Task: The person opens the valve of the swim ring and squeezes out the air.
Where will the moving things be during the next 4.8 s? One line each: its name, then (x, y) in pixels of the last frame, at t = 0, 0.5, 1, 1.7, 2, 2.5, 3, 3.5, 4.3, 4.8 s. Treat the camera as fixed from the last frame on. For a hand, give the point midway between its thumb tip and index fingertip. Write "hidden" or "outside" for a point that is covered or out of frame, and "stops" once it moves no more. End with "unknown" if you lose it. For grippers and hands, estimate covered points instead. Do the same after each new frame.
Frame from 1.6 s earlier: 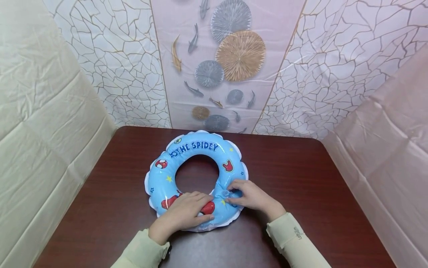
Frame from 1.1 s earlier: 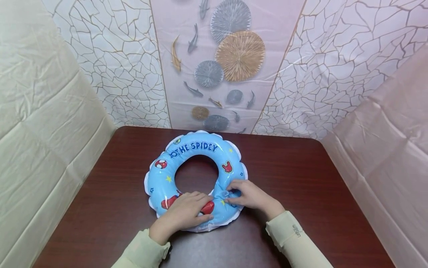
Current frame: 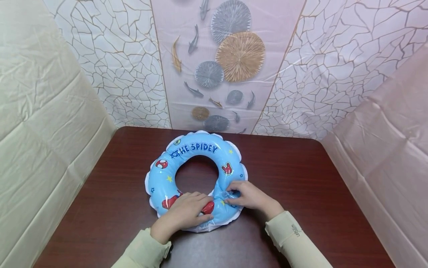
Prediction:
left hand: (217, 207) (217, 207) (218, 207) (218, 208) (218, 208) (218, 208) (218, 208) (217, 205) (215, 199) (183, 178)

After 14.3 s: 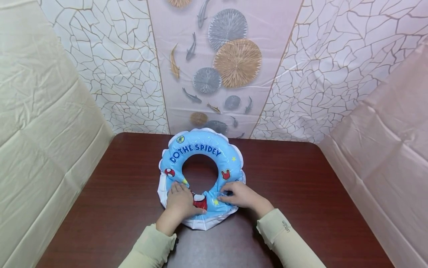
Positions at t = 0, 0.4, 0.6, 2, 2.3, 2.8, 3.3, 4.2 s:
blue Spider-Man swim ring: (202, 179) (202, 179) (203, 180) (207, 185) stops

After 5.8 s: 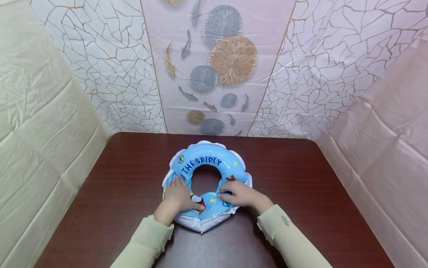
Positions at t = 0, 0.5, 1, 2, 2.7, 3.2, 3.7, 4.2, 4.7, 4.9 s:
blue Spider-Man swim ring: (207, 185) (207, 185) (207, 185) (207, 188) (210, 193) stops
left hand: (198, 191) (197, 191) (197, 191) (199, 197) (206, 204) (208, 191) stops

